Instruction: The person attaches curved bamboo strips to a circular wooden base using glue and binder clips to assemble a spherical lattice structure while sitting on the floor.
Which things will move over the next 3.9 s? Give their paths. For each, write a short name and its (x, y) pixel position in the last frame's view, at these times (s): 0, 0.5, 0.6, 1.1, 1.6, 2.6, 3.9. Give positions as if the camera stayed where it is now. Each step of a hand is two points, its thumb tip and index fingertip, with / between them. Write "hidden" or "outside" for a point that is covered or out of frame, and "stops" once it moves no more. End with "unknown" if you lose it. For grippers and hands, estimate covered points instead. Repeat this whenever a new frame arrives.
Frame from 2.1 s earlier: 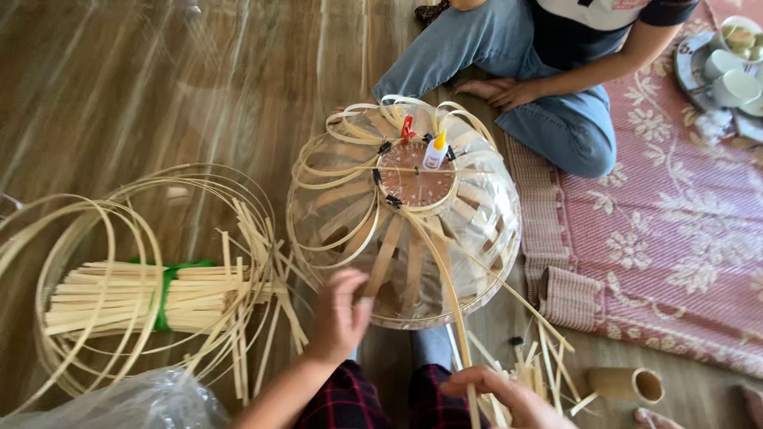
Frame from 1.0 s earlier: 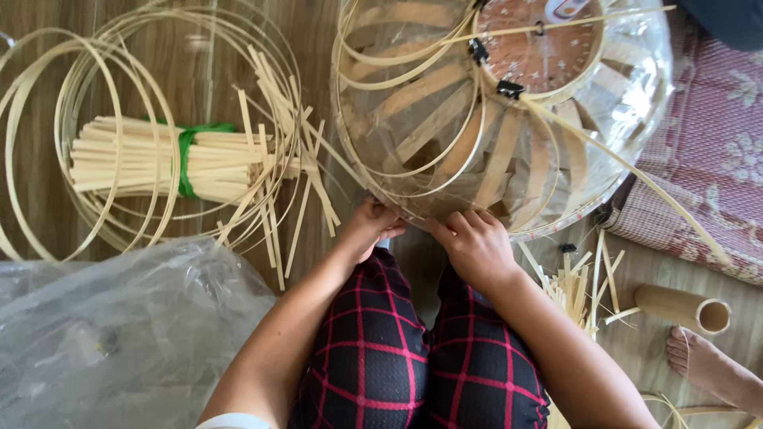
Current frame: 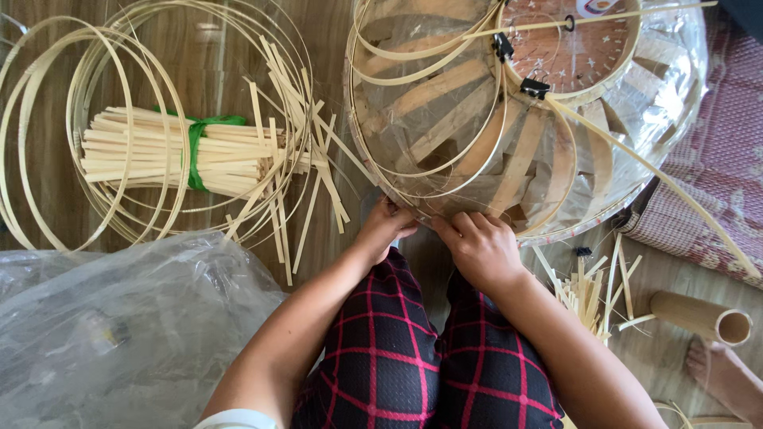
round plastic-covered wooden form with bamboo loops: (525, 105) (529, 103) (527, 105) (525, 101) (524, 97) (517, 100) (526, 86)
long thin bamboo strip: (565, 197) (567, 190) (566, 191) (564, 188) (574, 182) (577, 178) (587, 165)
left hand: (413, 209)/(408, 192) (416, 208)/(412, 191) (416, 208)/(412, 189) (416, 204)/(407, 185) (418, 206)/(407, 183) (422, 205)/(407, 180) (424, 206)/(428, 186)
right hand: (449, 237)/(436, 220) (450, 235)/(435, 217) (449, 235)/(435, 217) (447, 234)/(433, 216) (448, 228)/(435, 215) (445, 235)/(430, 212) (619, 213)/(654, 211)

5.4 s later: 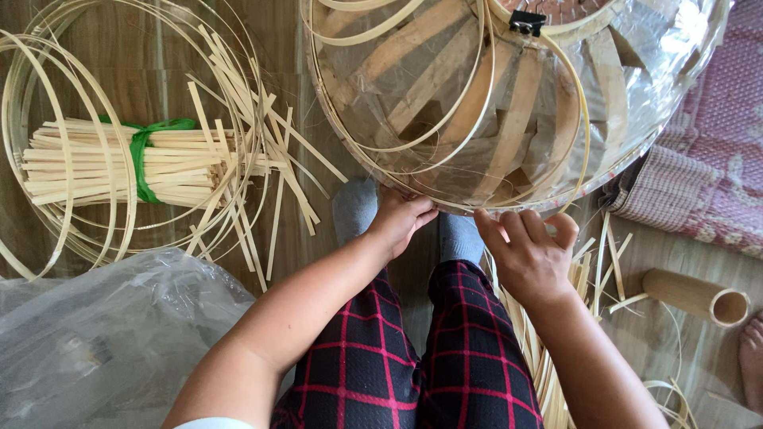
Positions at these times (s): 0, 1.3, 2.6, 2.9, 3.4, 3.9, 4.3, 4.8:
round plastic-covered wooden form with bamboo loops: (513, 72) (484, 59) (453, 42) (517, 36) (456, 46) (491, 49) stops
long thin bamboo strip: (563, 157) (468, 155) (477, 148) stops
long thin bamboo strip: (583, 173) (498, 163) stops
left hand: (430, 201)/(425, 177) (328, 175)/(343, 166) (444, 221)/(462, 191) (446, 214)/(463, 184) (433, 243)/(447, 217) (339, 274)/(357, 252) (269, 289)/(290, 270) (370, 293)/(375, 281)
right hand: (497, 225)/(481, 210) (546, 274)/(555, 259) (498, 197)/(518, 179) (528, 204)/(553, 189) (478, 207)/(478, 194) (534, 270)/(546, 266) (540, 273)/(542, 270) (575, 276)/(580, 276)

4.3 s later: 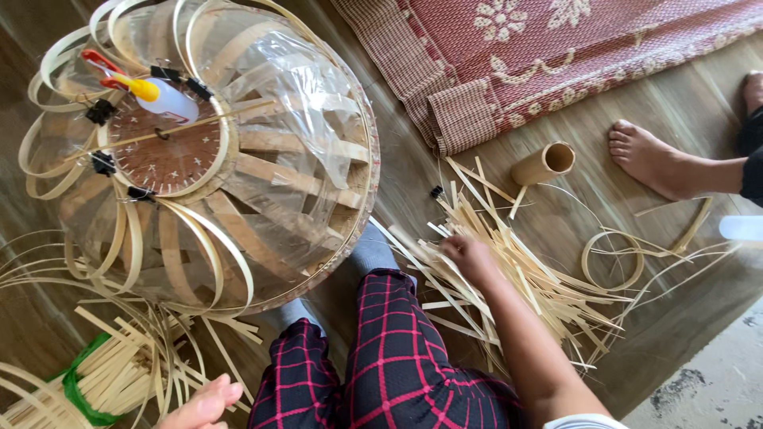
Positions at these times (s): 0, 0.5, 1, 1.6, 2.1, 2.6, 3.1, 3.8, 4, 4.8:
round plastic-covered wooden form with bamboo loops: (205, 157) (205, 157) (205, 157) (205, 157) (205, 157) (205, 157) (205, 157) (206, 171) (214, 193) (182, 189)
long thin bamboo strip: hidden (470, 224) (448, 201) (546, 158) (316, 271) (309, 260) (335, 141) (302, 159) (309, 219) (269, 192)
long thin bamboo strip: hidden hidden (440, 186) (558, 148) (319, 266) (310, 251) (339, 138) hidden hidden (270, 184)
left hand: outside/(218, 406) (251, 395)/(239, 387) (263, 333)/(262, 318) (289, 299)/(286, 283) (317, 285)/(319, 278) (293, 253)/(288, 246) (288, 286)/(284, 272) (254, 305)/(245, 291) (234, 310)/(216, 301) (305, 253)/(283, 220)
right hand: (447, 243)/(448, 239) (468, 227)/(474, 224) (446, 216)/(454, 201) (548, 175)/(550, 160) (340, 283)/(334, 276) (325, 254)/(313, 240) (355, 149)/(352, 146) (318, 177)/(300, 154) (329, 210)/(323, 202) (292, 197)/(289, 185)

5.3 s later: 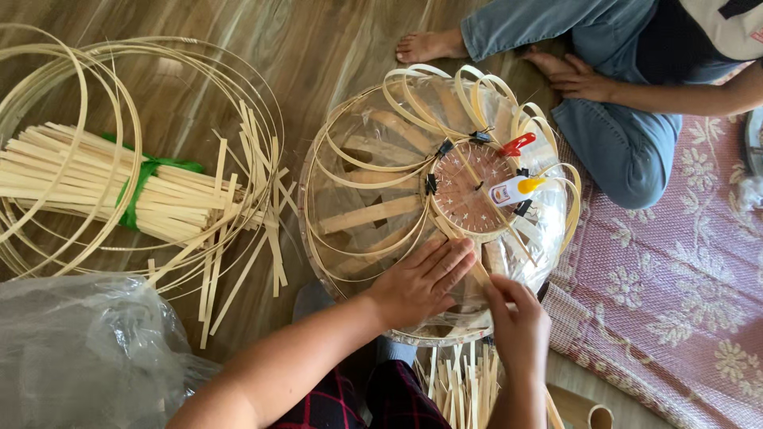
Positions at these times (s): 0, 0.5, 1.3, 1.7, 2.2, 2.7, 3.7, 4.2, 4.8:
round plastic-covered wooden form with bamboo loops: (439, 207) (438, 209) (439, 208) (435, 208) (429, 205) (425, 203) (426, 205) (420, 206) (411, 210)
white glue bottle with yellow nozzle: (514, 191) (514, 191) (514, 191) (514, 191) (514, 191) (514, 191) (514, 188) (509, 275) (471, 274)
long thin bamboo strip: (479, 276) (479, 289) (476, 295) (486, 321) (476, 293) (473, 287) (484, 312) (487, 323) hidden
long thin bamboo strip: (484, 273) (485, 287) (481, 293) (506, 326) (543, 376) (539, 375) (496, 280) (563, 397) (544, 378)
right hand: (489, 288)/(490, 279) (480, 307)/(488, 297) (480, 319)/(486, 304) (549, 320)/(556, 306) (488, 270)/(486, 255) (485, 269)/(484, 251) (491, 207)/(548, 176) (497, 275)/(510, 258) (462, 274)/(485, 263)

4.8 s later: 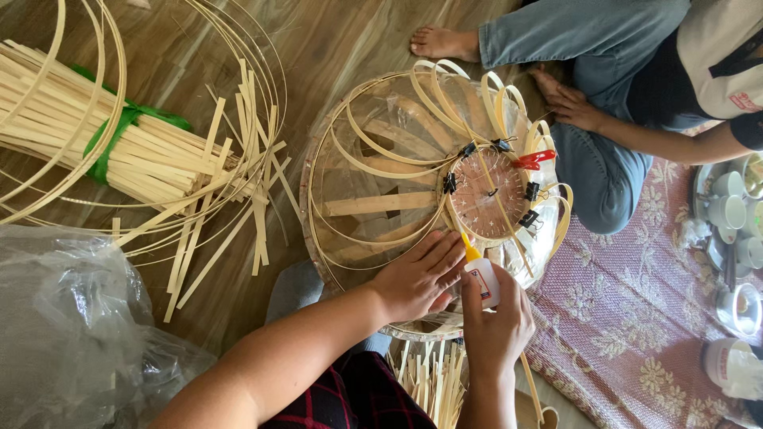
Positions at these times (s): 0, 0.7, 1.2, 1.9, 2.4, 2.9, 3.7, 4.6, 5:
white glue bottle with yellow nozzle: (480, 276) (486, 284) (487, 283) (522, 195) (515, 157) stops
black binder clip: (529, 219) (529, 219) (529, 219) (529, 219) (531, 220) (533, 220) (470, 224) (465, 210) (465, 210)
long thin bamboo strip: hidden hidden hidden (470, 306) (467, 290) (476, 317) (475, 321) (477, 328) (452, 323)
long thin bamboo strip: (529, 381) (533, 387) (534, 383) (480, 279) (537, 382) (492, 296) hidden hidden (515, 307)
left hand: (450, 298)/(463, 258) (448, 297)/(465, 254) (448, 295)/(466, 253) (440, 294)/(466, 250) (440, 293)/(468, 251) (440, 294)/(467, 250) (444, 294)/(467, 250) (449, 296)/(468, 255) (451, 296)/(471, 274)
right hand: (468, 274)/(491, 267) (474, 280)/(496, 274) (474, 278)/(497, 272) (497, 200)/(535, 192) (480, 172)/(515, 156) (514, 211)/(543, 217) (463, 231)/(478, 221) (456, 230)/(477, 202) (431, 390)/(437, 361)

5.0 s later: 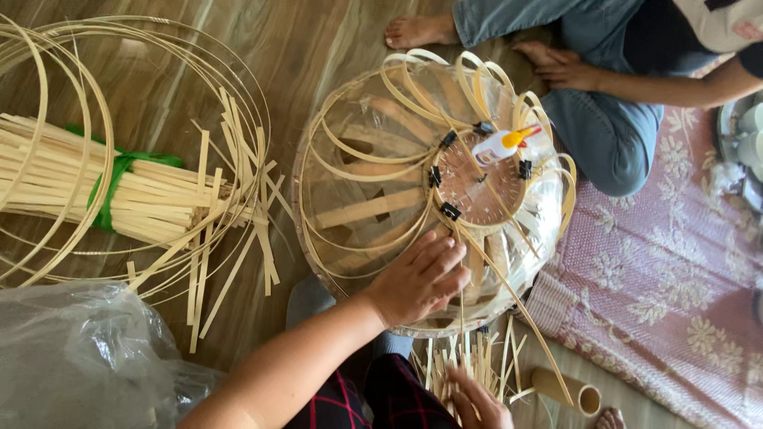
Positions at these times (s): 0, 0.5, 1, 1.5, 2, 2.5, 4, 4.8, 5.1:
round plastic-covered wooden form with bamboo loops: (432, 197) (440, 192) (441, 191) (433, 186) (431, 180) (450, 181) (459, 194) stops
long thin bamboo strip: (463, 322) (483, 286) (473, 283) (469, 279) (462, 269) (480, 280) (487, 270) (486, 269) (471, 271)
long thin bamboo strip: (522, 310) (522, 310) (522, 310) (522, 310) (522, 310) (529, 296) (501, 274) (498, 271) (488, 275)
left hand: (452, 295)/(466, 271) (421, 306)/(445, 271) (330, 272)/(324, 253) (336, 275)/(326, 247) (340, 277)/(330, 246) (346, 268)/(346, 254) (366, 278)/(354, 256) stops
right hand: (450, 392)/(452, 362) (416, 383)/(413, 367) (354, 306)/(345, 292) (354, 298)/(349, 290) (345, 288)/(341, 276) (468, 289)/(490, 282) (388, 305)/(387, 297) (392, 304)/(380, 287) (384, 302)/(379, 286)

